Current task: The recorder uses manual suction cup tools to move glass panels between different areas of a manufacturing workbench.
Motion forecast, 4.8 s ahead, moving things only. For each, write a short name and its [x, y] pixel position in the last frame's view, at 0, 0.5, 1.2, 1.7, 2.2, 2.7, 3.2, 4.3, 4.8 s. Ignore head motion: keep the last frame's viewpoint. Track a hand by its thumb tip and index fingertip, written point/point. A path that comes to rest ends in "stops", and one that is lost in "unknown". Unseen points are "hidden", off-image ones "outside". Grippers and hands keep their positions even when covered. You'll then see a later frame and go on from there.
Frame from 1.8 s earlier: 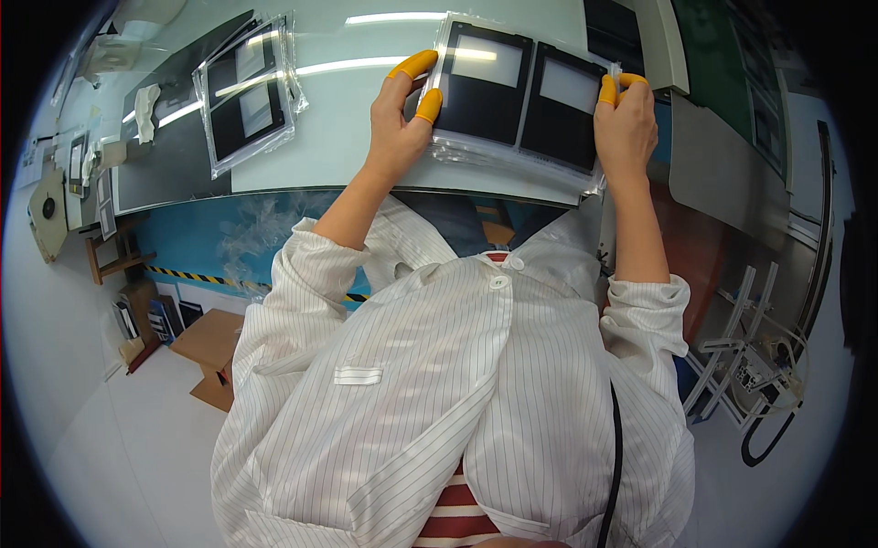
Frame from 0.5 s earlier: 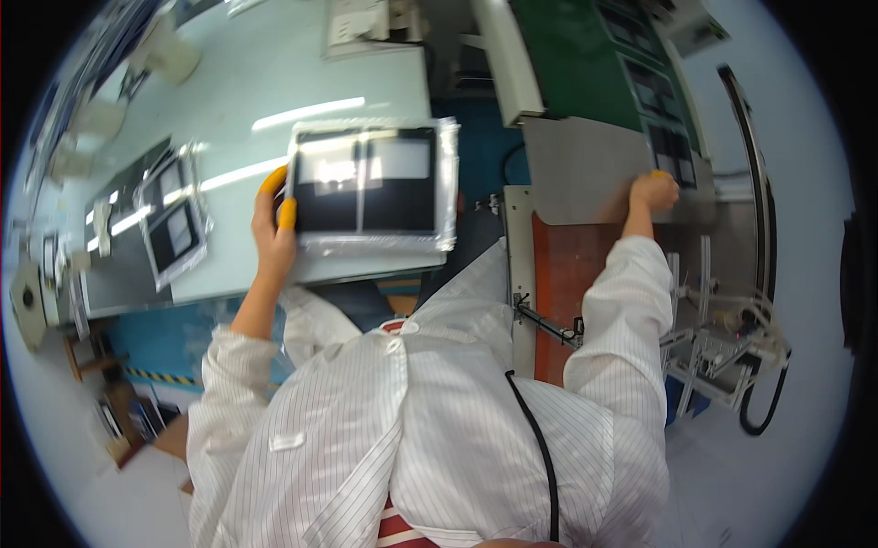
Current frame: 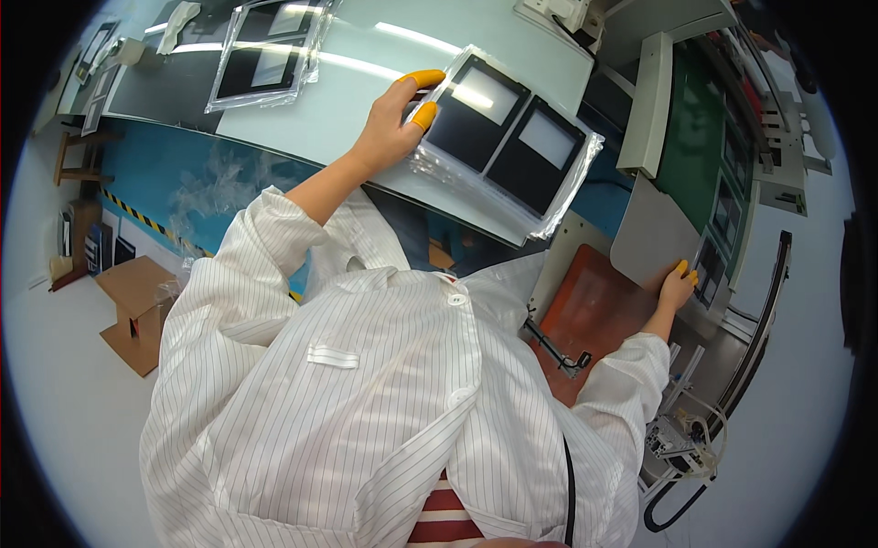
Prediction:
stack of film-covered black glass panels: [505, 144] [502, 143] [501, 145] [457, 137] [496, 148] [502, 145] [491, 140] [504, 144] [480, 135]
film-covered black glass panel: [709, 267] [682, 286] [670, 237] [523, 153] [510, 138] [497, 135] stops
film-covered black glass panel: [727, 212] [727, 212] [727, 212] [727, 212] [727, 212] [727, 212] [719, 272] [683, 269] [587, 163]
left hand: [429, 108]/[438, 80] [428, 105]/[437, 76] [424, 105]/[434, 77] [414, 97]/[434, 80] [430, 109]/[443, 83] [423, 106]/[437, 76] [413, 102]/[424, 75] [425, 100]/[435, 75] [426, 101]/[439, 82]
right hand: [684, 260]/[695, 269] [657, 294]/[662, 305] [667, 276]/[667, 265] [604, 150]/[589, 135] [589, 122]/[583, 112] [678, 195]/[693, 203] [691, 275]/[698, 285] [652, 293]/[648, 289] [669, 229]/[667, 213]

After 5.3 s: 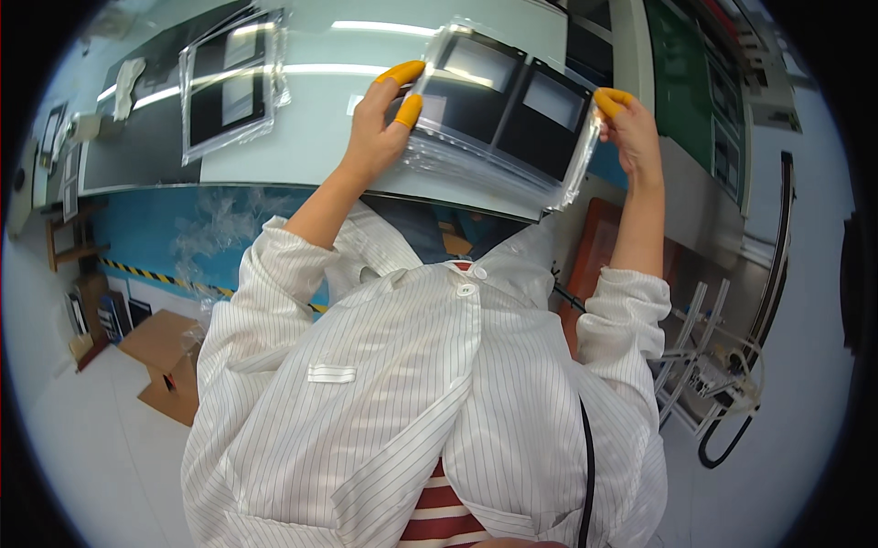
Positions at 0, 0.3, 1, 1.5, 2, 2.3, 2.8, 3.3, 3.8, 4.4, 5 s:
stack of film-covered black glass panels: [497, 123] [499, 120] [495, 115] [480, 112] [481, 114] [483, 112] [490, 114] [499, 116] [500, 123] [491, 117] [461, 112]
film-covered black glass panel: [726, 158] [726, 158] [726, 158] [726, 158] [729, 215] [706, 210] [684, 196] [654, 122] [508, 111] stops
left hand: [416, 100]/[419, 71] [413, 101]/[418, 68] [412, 102]/[408, 63] [397, 101]/[397, 64] [394, 100]/[398, 64] [393, 97]/[398, 62] [409, 96]/[409, 61] [415, 101]/[417, 69] [410, 96]/[412, 65] [404, 103]/[404, 69] [386, 96]/[382, 67]
right hand: [602, 97]/[594, 91] [596, 103]/[593, 92] [586, 101]/[589, 94] [660, 127]/[673, 126] [697, 208]/[701, 206] [666, 222]/[671, 218] [656, 233]/[651, 232] [700, 213]/[704, 201] [596, 89]/[587, 80] [680, 162]/[695, 166] [702, 175]/[709, 175]

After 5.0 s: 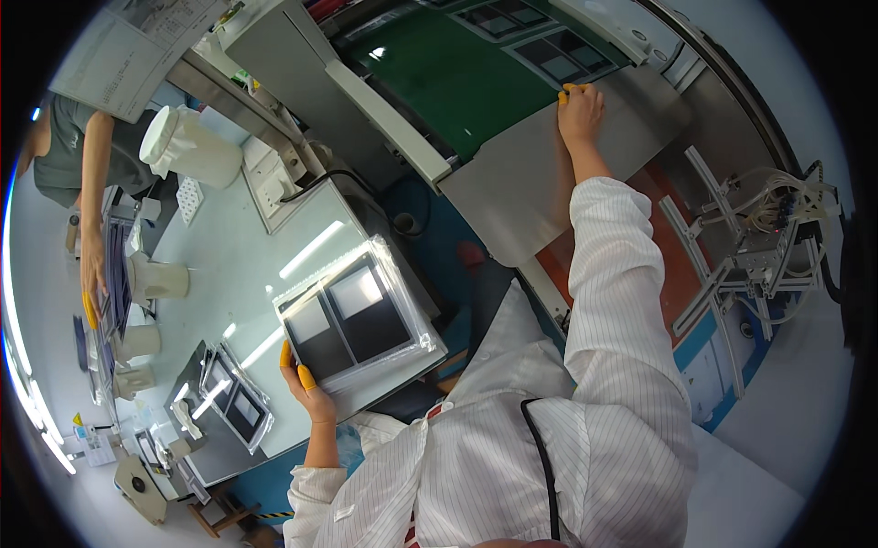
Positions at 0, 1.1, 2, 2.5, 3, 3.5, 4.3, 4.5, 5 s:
stack of film-covered black glass panels: [353, 318] [362, 311] [358, 316] [369, 293] [354, 303] [339, 334] [320, 363] [323, 356] [348, 301]
film-covered black glass panel: [560, 58] [558, 152] [355, 299] [351, 304] hidden hidden hidden hidden hidden
left hand: [299, 364]/[288, 342] [319, 347]/[301, 329] [316, 350]/[298, 330] [320, 350]/[300, 326] [316, 358]/[292, 333] [286, 354]/[296, 332] [287, 419]/[251, 358] [297, 413]/[263, 356] [322, 370]/[298, 347]
right hand: [568, 98]/[572, 89] [599, 146]/[604, 137] [385, 218]/[383, 180] [408, 256]/[414, 254] [365, 274]/[386, 256] [371, 333]/[373, 288] [355, 370]/[354, 276] [360, 366]/[353, 279] [394, 323]/[381, 292]

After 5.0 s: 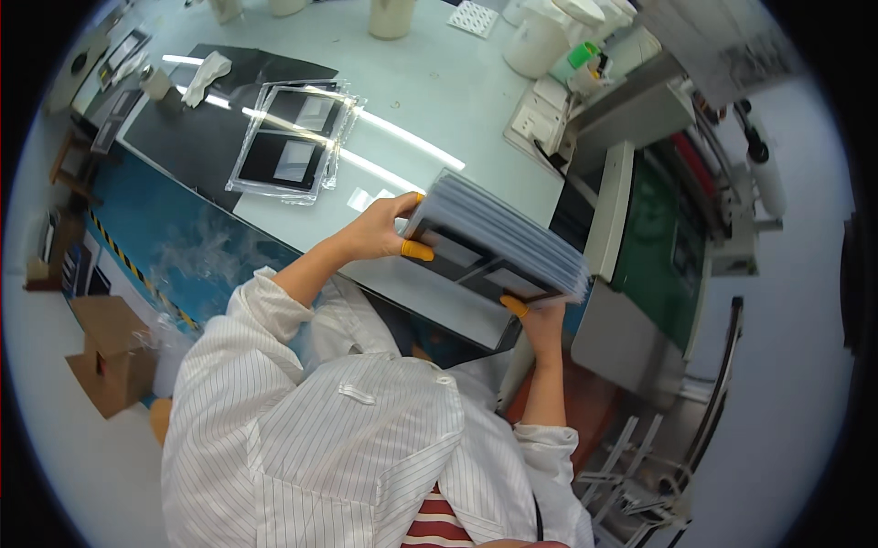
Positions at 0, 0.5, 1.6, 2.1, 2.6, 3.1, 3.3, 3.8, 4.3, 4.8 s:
stack of film-covered black glass panels: [497, 244] [483, 158] [463, 117] stops
left hand: [435, 251]/[432, 210] [417, 134]/[423, 133] [406, 121]/[396, 101] [399, 112]/[385, 98] [404, 124]/[389, 102] [406, 117]/[388, 93] [400, 124]/[382, 98] [409, 149]/[397, 127] [407, 177]/[404, 158] [397, 181]/[398, 156]
right hand: [503, 297]/[521, 273] [529, 177]/[516, 179] [744, 381]/[727, 151] unknown

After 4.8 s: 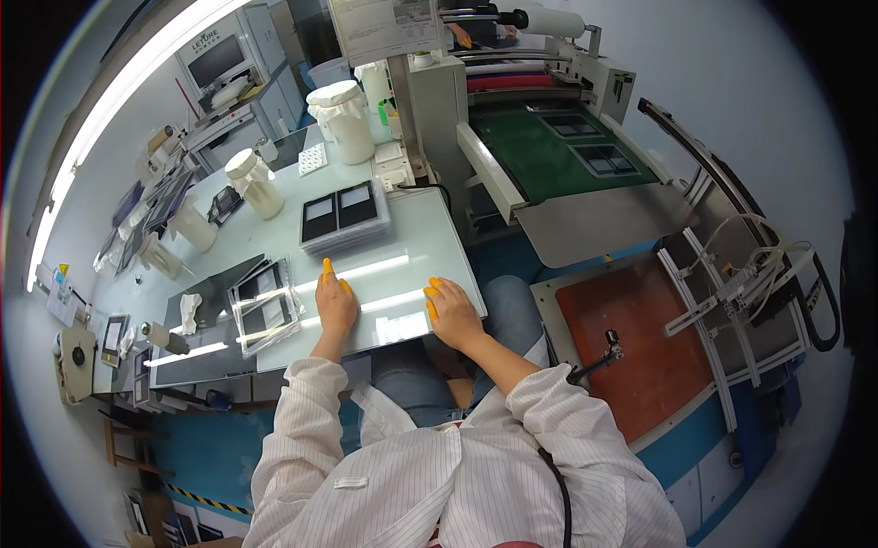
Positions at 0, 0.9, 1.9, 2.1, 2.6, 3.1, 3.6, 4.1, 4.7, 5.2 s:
film-covered black glass panel: [604, 160] [604, 160] [583, 188] [589, 201] [514, 211] [382, 282] [340, 217] [345, 215] [343, 205] [340, 212]
left hand: [343, 284]/[332, 270] [336, 293]/[330, 274] [340, 294]/[332, 275] [346, 292]/[336, 272] [347, 290]/[339, 277] [341, 290]/[348, 283] [298, 237]/[299, 229] [302, 238]/[299, 228] [367, 232]/[360, 210] [389, 274]/[382, 248]
right hand: [431, 304]/[430, 291] [595, 209]/[601, 202] [601, 224]/[603, 219] [610, 231]/[617, 227] [578, 239]/[577, 228] [455, 236]/[450, 229] [435, 286]/[429, 276] [438, 292]/[435, 280] [435, 289]/[433, 280] [554, 210]/[560, 201]

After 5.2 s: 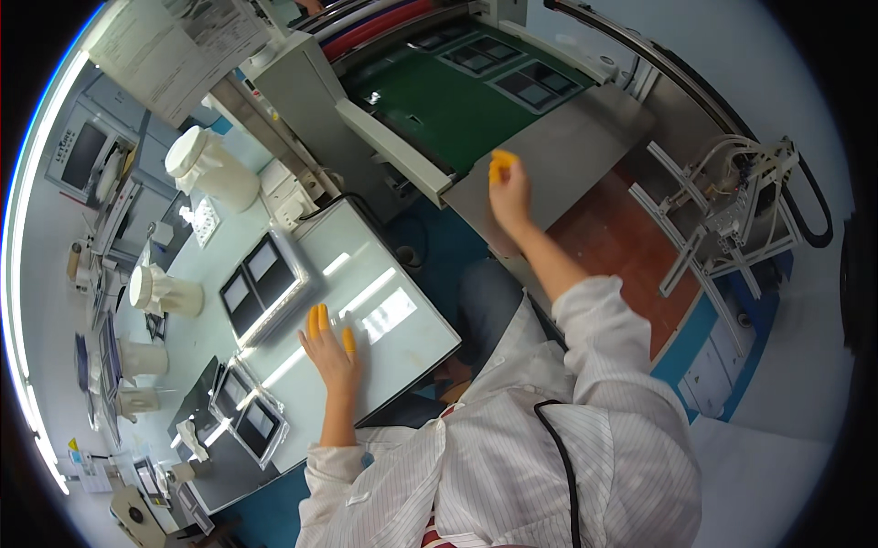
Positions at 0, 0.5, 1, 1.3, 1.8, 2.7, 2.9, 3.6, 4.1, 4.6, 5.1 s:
film-covered black glass panel: [535, 85] [535, 85] [549, 125] [545, 179] [537, 191] [381, 331] [379, 331] [381, 332] [378, 336] [379, 334] [361, 342]
film-covered black glass panel: [480, 55] [480, 55] [480, 55] [480, 55] [480, 55] [480, 55] [480, 55] [560, 94] [583, 144] [590, 163] [450, 267]
left hand: [338, 331]/[317, 311] [356, 339]/[333, 319] [353, 339]/[333, 319] [352, 334]/[333, 314] [355, 332]/[335, 313] [346, 355]/[326, 339] [350, 356]/[329, 338] [342, 359]/[325, 341] [337, 354]/[324, 339] stops
right hand: [485, 172]/[489, 157] [534, 122]/[544, 113] [548, 161]/[551, 157] [549, 233]/[553, 222] [558, 219]/[557, 216] [416, 252]/[411, 248] [443, 229]/[433, 212] [551, 123]/[562, 122] [574, 186]/[584, 183] [589, 195]/[583, 197] [465, 237]/[455, 238]

